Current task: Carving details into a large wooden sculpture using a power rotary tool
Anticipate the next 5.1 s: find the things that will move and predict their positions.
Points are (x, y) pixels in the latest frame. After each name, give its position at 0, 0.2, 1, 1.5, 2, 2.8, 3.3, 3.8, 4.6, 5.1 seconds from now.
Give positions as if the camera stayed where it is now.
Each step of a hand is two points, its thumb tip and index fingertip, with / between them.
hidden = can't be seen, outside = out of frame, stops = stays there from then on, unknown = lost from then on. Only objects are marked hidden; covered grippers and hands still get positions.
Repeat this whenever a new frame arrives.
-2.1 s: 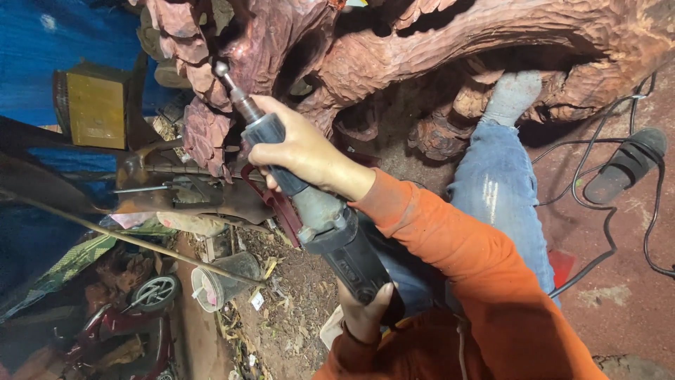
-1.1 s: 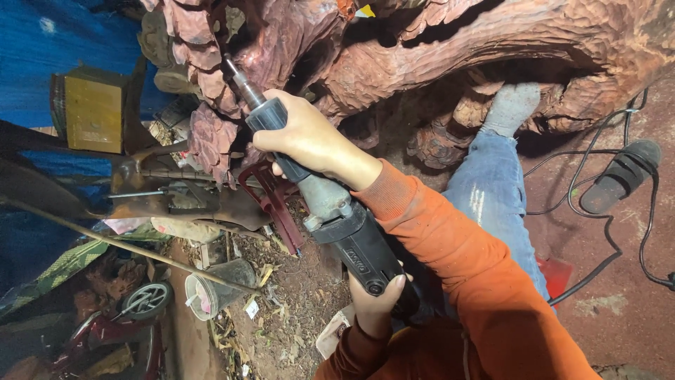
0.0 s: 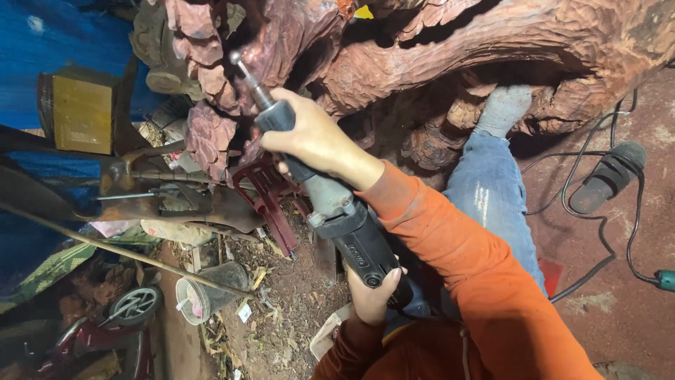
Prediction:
black and gray rotary grinder: (329, 196) (330, 192) (332, 196) (329, 193) (326, 195) (319, 189) (316, 192) (313, 196) (308, 196) (305, 194)
left hand: (395, 274)/(372, 246) (395, 272)/(373, 249) (400, 270)/(381, 246) (397, 274)/(377, 250) (390, 278)/(379, 254) (388, 271)/(375, 243) (380, 268)/(369, 242) (386, 261)/(359, 238) (377, 267)/(356, 247) (367, 264)/(338, 243)
right hand: (267, 143)/(262, 119) (271, 138)/(265, 113) (268, 139)/(265, 117) (266, 139)/(265, 117) (263, 139)/(254, 112) (250, 128)/(262, 113) (245, 126)/(257, 114) (248, 130)/(249, 109) (238, 129)/(245, 113) (237, 129)/(236, 110)

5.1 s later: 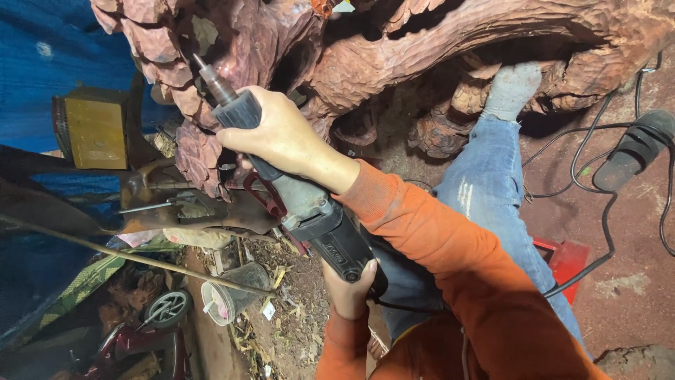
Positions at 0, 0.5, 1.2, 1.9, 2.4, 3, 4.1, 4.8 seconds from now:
black and gray rotary grinder: (303, 198) (307, 199) (308, 195) (309, 192) (306, 196) (308, 199) (317, 202) (344, 200)
left hand: (372, 264)/(342, 244) (380, 265)/(352, 244) (374, 270)/(342, 243) (378, 269)/(350, 243) (376, 269)/(344, 241) (374, 283)/(346, 252) (386, 285)/(366, 261) (408, 283)/(382, 255)
right hand: (224, 141)/(223, 122) (228, 140)/(235, 123) (229, 132)/(238, 115) (227, 131)/(223, 101) (230, 137)/(221, 98) (233, 133)/(230, 110) (244, 141)/(254, 122) (283, 136)/(282, 103)

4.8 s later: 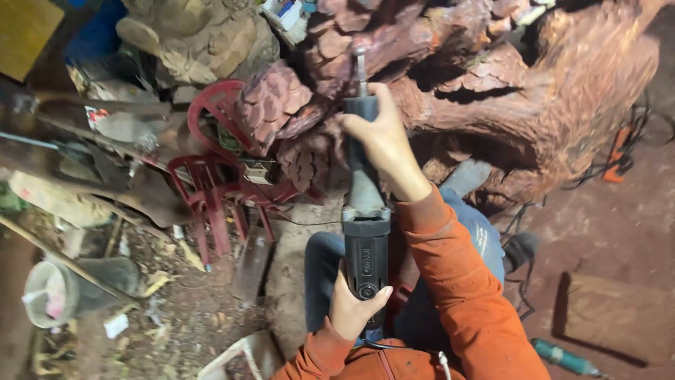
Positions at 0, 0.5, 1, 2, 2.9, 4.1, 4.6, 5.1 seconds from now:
black and gray rotary grinder: (365, 198) (384, 182) (382, 192) (377, 205) (372, 205) (347, 201) stops
left hand: (387, 292)/(366, 263) (395, 276)/(371, 241) (402, 283)/(372, 244) (410, 278)/(384, 248) (409, 283)/(383, 253) (380, 298)/(369, 270) stops
right hand: (347, 121)/(355, 95) (372, 97)/(379, 90) (362, 121)/(372, 94) (345, 148)/(353, 88) (339, 143)/(361, 87) (316, 138)/(321, 104) (319, 135)/(323, 111) (322, 128)/(325, 109)

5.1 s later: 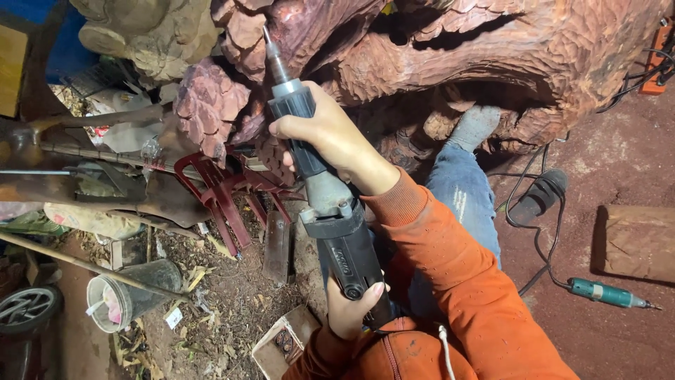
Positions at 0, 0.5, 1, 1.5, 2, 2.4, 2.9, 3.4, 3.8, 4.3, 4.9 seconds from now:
black and gray rotary grinder: (327, 194) (359, 180) (371, 183) (374, 182) (374, 184) (372, 184) (377, 170) (374, 176) (373, 171) (375, 163) (361, 165)
left hand: (378, 288)/(365, 262) (393, 275)/(367, 237) (402, 274)/(378, 239) (409, 269)/(381, 233) (411, 265)/(387, 234) (411, 264)/(383, 230) (413, 255)/(384, 219) (411, 271)/(382, 234) (406, 268)/(382, 227) (415, 266)/(391, 226) (400, 258)/(378, 225)
right hand: (280, 130)/(282, 102) (329, 113)/(328, 80) (341, 128)/(334, 69) (343, 126)/(333, 68) (340, 133)/(325, 77) (334, 136)/(319, 71) (341, 109)/(339, 57) (338, 117)/(339, 76) (339, 100)/(341, 91) (333, 95)/(338, 62) (323, 91)/(322, 72)

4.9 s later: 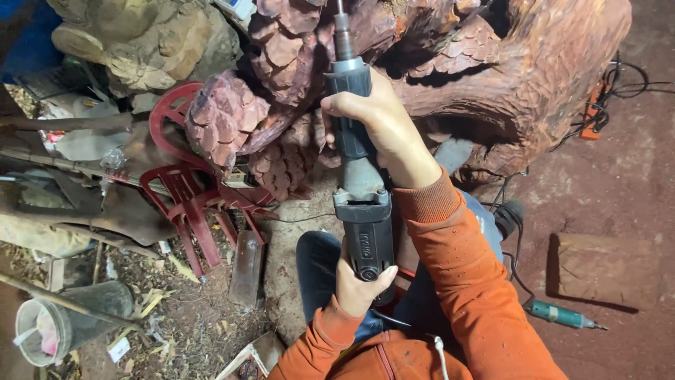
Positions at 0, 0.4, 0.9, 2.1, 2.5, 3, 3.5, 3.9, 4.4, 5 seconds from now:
black and gray rotary grinder: (361, 177) (356, 177) (357, 181) (326, 193) (324, 190) (321, 186) (320, 189) (325, 183) (319, 189) (313, 193)
left hand: (392, 270)/(371, 238) (393, 270)/(371, 235) (391, 271)/(368, 234) (359, 290)/(337, 264) (359, 294)/(339, 265) (351, 296)/(334, 265) (346, 288)/(328, 259) (351, 285)/(338, 258) (350, 284)/(334, 257) (346, 285)/(331, 259)
right hand: (336, 106)/(334, 89) (323, 103)/(329, 89) (325, 108)/(331, 97) (305, 114)/(306, 87) (299, 106)/(310, 90) (299, 100)/(310, 83) (298, 106)/(309, 84) (302, 101)/(311, 80) (293, 108)/(313, 88) (286, 111)/(311, 91)

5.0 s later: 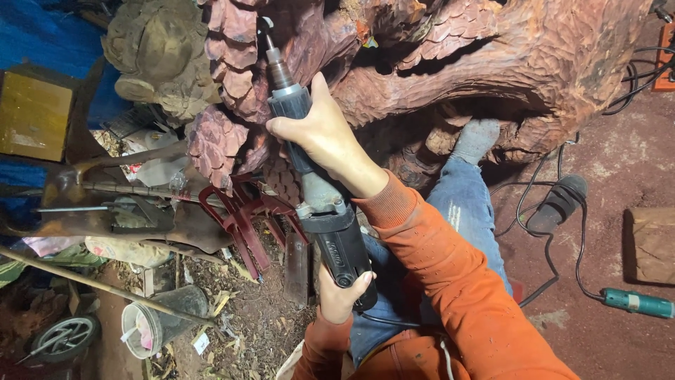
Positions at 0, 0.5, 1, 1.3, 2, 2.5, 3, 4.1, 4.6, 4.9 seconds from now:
black and gray rotary grinder: (320, 193) (320, 196) (321, 198) (334, 195) (346, 174) (345, 188) (364, 185) (360, 209) (360, 206) (377, 192)
left hand: (367, 277)/(353, 253) (377, 278)/(361, 256) (378, 281)/(359, 258) (383, 278)/(365, 254) (370, 263)/(351, 236) (380, 266)/(359, 242) (397, 264)/(370, 233) (408, 268)/(380, 242) (402, 276)/(376, 245) (412, 268)/(392, 237)
right hand: (274, 125)/(298, 101) (267, 128)/(297, 102) (269, 132)/(299, 106) (287, 131)/(298, 106) (324, 103)/(324, 92) (311, 126)/(311, 95) (334, 127)/(327, 83) (315, 168)/(311, 103) (321, 157)/(319, 127) (346, 135)/(353, 93)

